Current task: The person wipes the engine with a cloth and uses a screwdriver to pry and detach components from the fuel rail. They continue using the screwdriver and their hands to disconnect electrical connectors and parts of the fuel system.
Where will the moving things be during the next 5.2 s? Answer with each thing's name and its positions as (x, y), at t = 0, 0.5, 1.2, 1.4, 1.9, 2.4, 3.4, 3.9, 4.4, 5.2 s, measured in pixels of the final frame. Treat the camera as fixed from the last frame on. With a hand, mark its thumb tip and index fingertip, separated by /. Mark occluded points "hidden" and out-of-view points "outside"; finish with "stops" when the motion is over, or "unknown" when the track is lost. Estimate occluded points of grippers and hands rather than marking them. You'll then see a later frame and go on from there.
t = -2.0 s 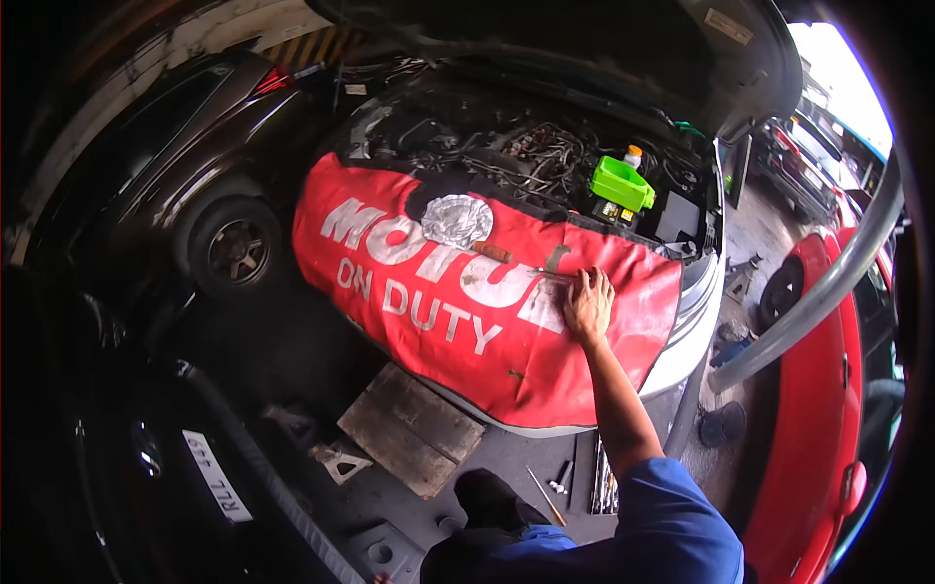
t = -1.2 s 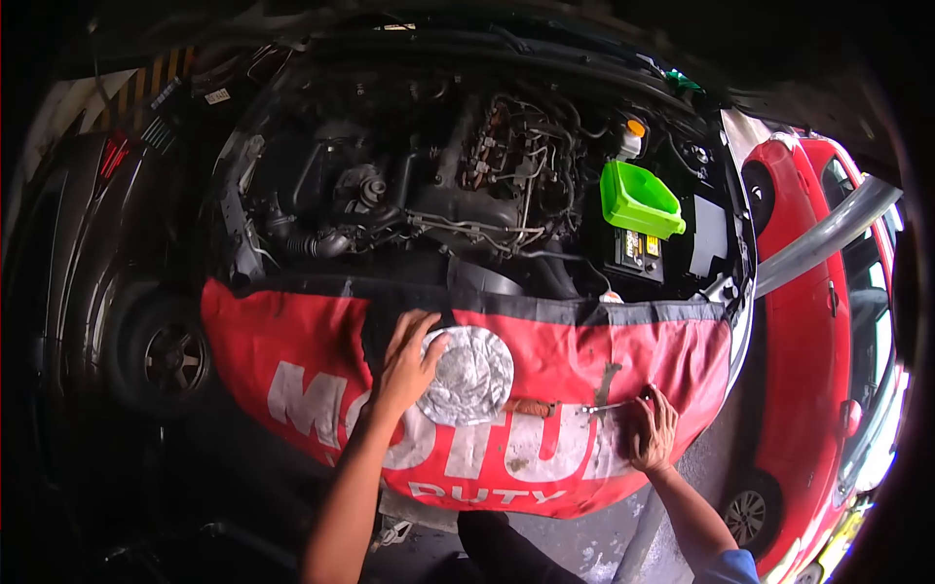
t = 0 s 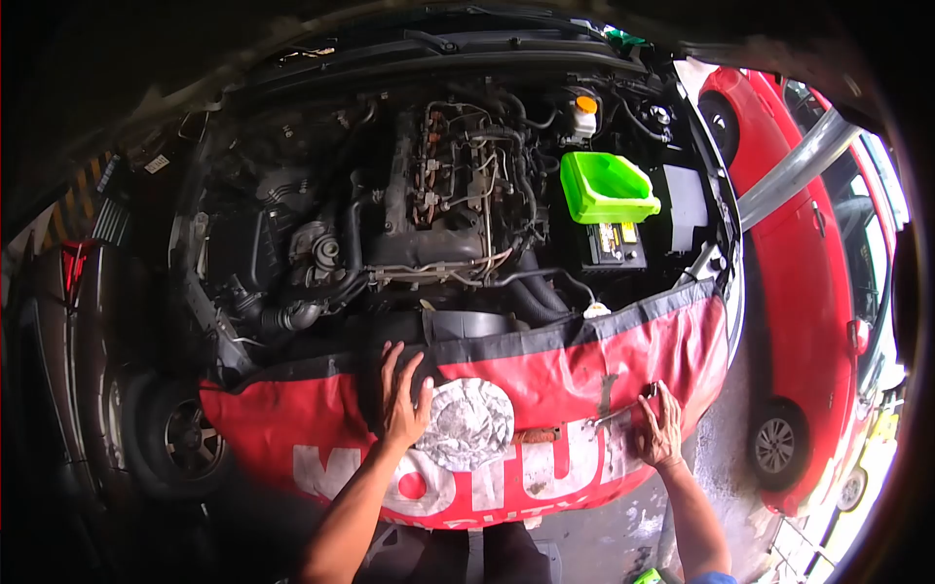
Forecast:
orange-handled screwdriver: (557, 432) (557, 432) (557, 432) (557, 432) (557, 432) (557, 432) (557, 432) (557, 432) (557, 432) (584, 407)
round white cloth: (467, 423) (467, 423) (467, 423) (467, 423) (467, 423) (467, 423) (467, 423) (467, 423) (467, 423) (392, 430)
black rag: (374, 394) (374, 394) (374, 394) (374, 394) (374, 394) (374, 394) (374, 394) (374, 394) (374, 394) (325, 414)
left hand: (428, 381)/(419, 356) outside outside outside (400, 527)/(399, 522) (438, 345)/(434, 334) (435, 343)/(435, 329) (433, 346)/(435, 324) (432, 342)/(436, 328) (385, 440)/(388, 427)
right hand: (641, 429)/(645, 397) outside outside outside (606, 378)/(606, 356) (619, 285)/(628, 277) (616, 287)/(618, 292) (613, 287)/(616, 295) (615, 291)/(620, 291) (601, 415)/(600, 395)

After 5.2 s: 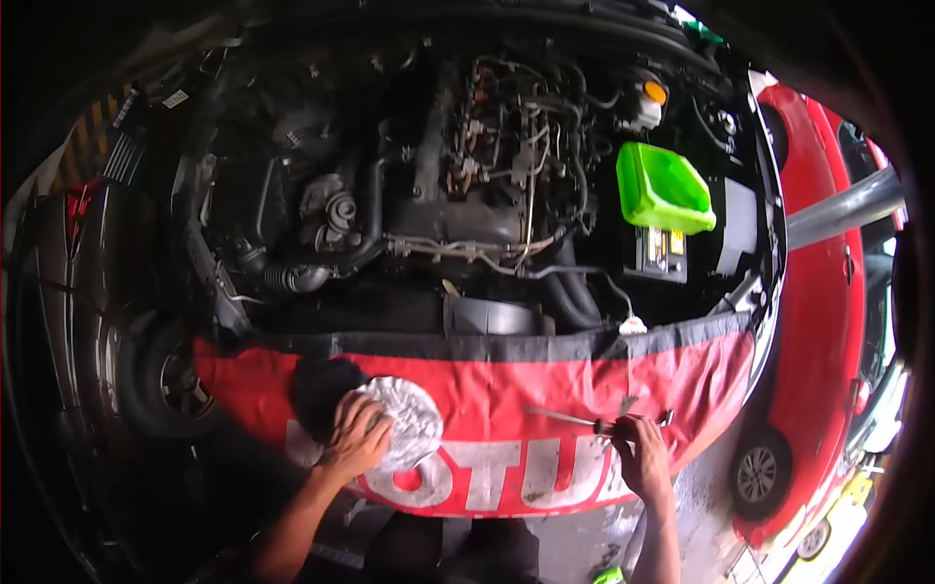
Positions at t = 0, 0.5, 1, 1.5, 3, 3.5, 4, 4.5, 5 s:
orange-handled screwdriver: (599, 426) (497, 179) (498, 216) (493, 220) (492, 219) (494, 218) (469, 237) (507, 212) (514, 203)
round white cloth: (394, 422) (401, 397) stops
left hand: (385, 432)/(390, 420) (445, 166)/(444, 156) (449, 164)/(448, 155) (451, 164)/(449, 157) (451, 162)/(450, 157) (450, 163)/(449, 157) (444, 164)/(445, 158) (426, 158)/(426, 147) (454, 181)/(450, 175)
right hand: (616, 441)/(620, 420) (496, 184)/(498, 179) (496, 216)/(494, 205) (500, 220)/(488, 207) (494, 201)/(477, 217) (503, 196)/(478, 214) (476, 211)/(455, 233) (512, 193)/(489, 210) (514, 192)/(498, 200)

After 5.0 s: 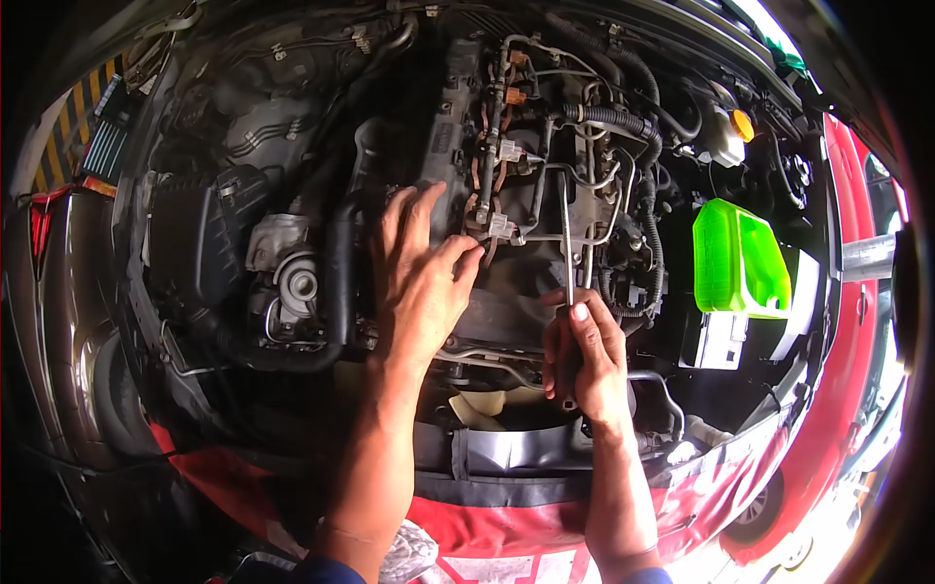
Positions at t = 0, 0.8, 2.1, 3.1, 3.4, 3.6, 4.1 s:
orange-handled screwdriver: (570, 302) (599, 290) (632, 264) (538, 242) stops
left hand: (473, 254)/(468, 243) (444, 221)/(439, 214) (471, 113)/(469, 108) (486, 141)/(484, 135) (485, 142)/(481, 138) (485, 140)/(483, 136) (488, 141)/(487, 133)
right hand: (581, 302)/(547, 301) (594, 311)/(598, 309) (613, 309)/(642, 259) (549, 251)/(533, 230) (551, 239)/(528, 223) (562, 236)/(529, 218) (552, 238)/(529, 219)

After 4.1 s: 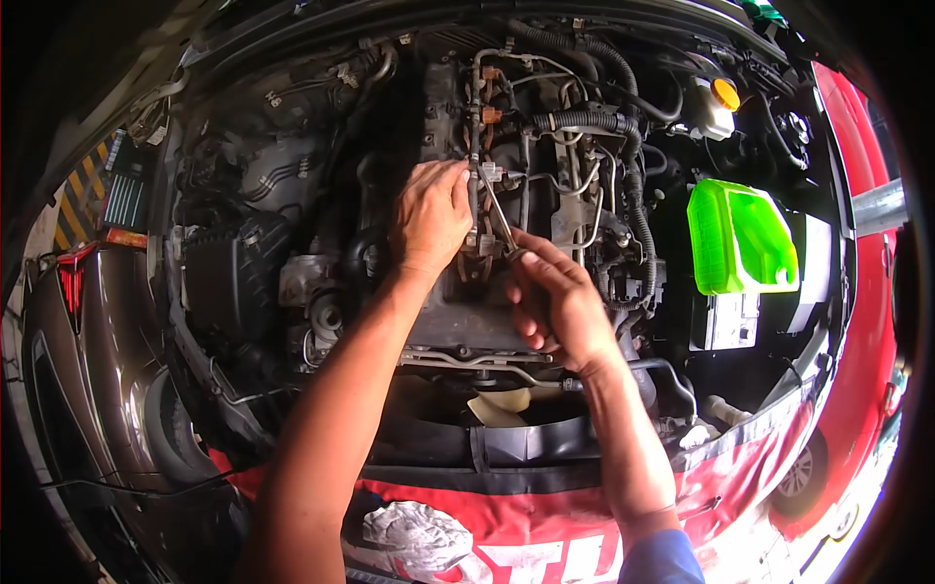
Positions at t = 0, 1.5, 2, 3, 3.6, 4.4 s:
right hand: (529, 254)/(512, 236) (523, 258)/(507, 235) (525, 259)/(512, 233) (526, 262)/(512, 235) (515, 272)/(514, 229) (516, 270)/(515, 229)

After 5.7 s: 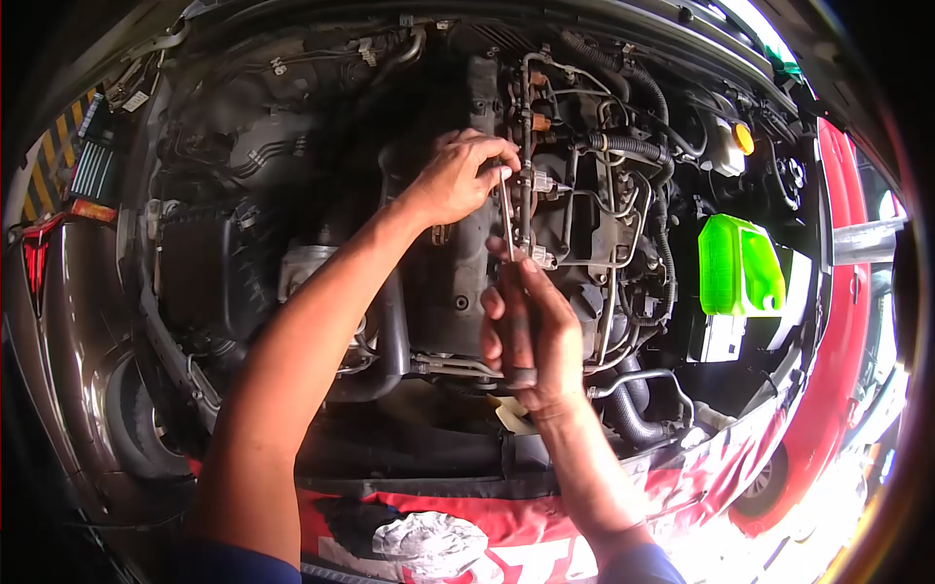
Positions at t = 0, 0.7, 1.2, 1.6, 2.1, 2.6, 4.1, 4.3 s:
orange-handled screwdriver: (511, 270) (468, 247) (453, 238) (447, 235) (436, 221) (493, 244) (466, 227) (482, 236)
right hand: (537, 262)/(493, 249) (493, 238)/(454, 223) (477, 229)/(443, 212) (473, 226)/(439, 210) (457, 210)/(428, 197) (515, 227)/(477, 222) (489, 215)/(457, 204) (512, 215)/(474, 206)

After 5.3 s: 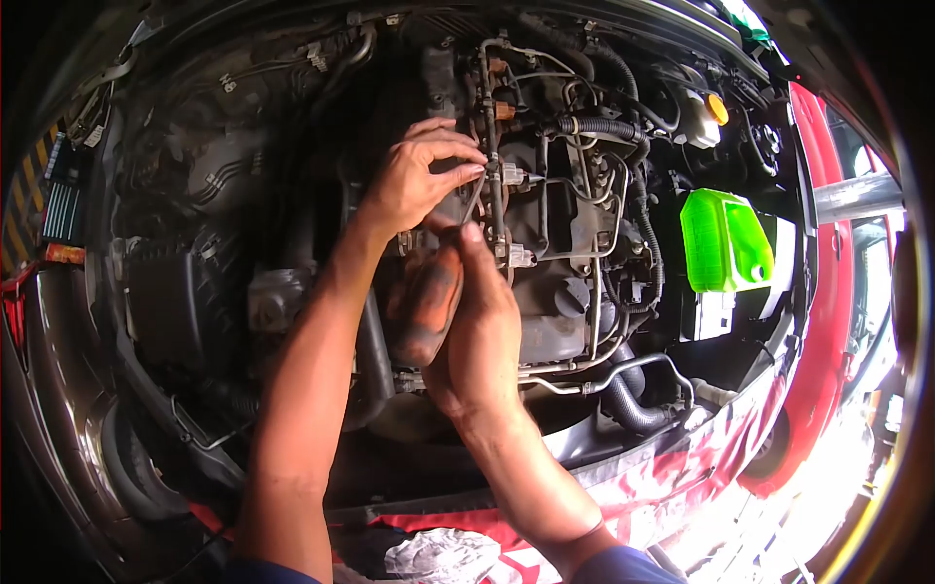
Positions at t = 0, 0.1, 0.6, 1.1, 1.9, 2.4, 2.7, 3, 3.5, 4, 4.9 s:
orange-handled screwdriver: (453, 248) (452, 283) (583, 303) (557, 289) (533, 286) (583, 243) (621, 90) (546, 75) (493, 52) (499, 66) (530, 72)
left hand: (479, 173)/(481, 156) (481, 175)/(480, 158) (485, 177)/(482, 158) (480, 173)/(481, 156) (446, 126)/(454, 108) (492, 217)/(495, 197) (490, 194)/(473, 167) (495, 195)/(482, 177) (500, 194)/(480, 174) (500, 194)/(479, 176) (483, 171)/(477, 177)
right hand: (478, 233)/(432, 222) (477, 269)/(438, 257) (605, 298)/(555, 292) (573, 290)/(547, 254) (540, 314)/(538, 255) (671, 332)/(643, 206) (625, 73)/(617, 71) (525, 59)/(535, 71) (470, 45)/(486, 55) (477, 38)/(474, 27) (514, 38)/(518, 53)

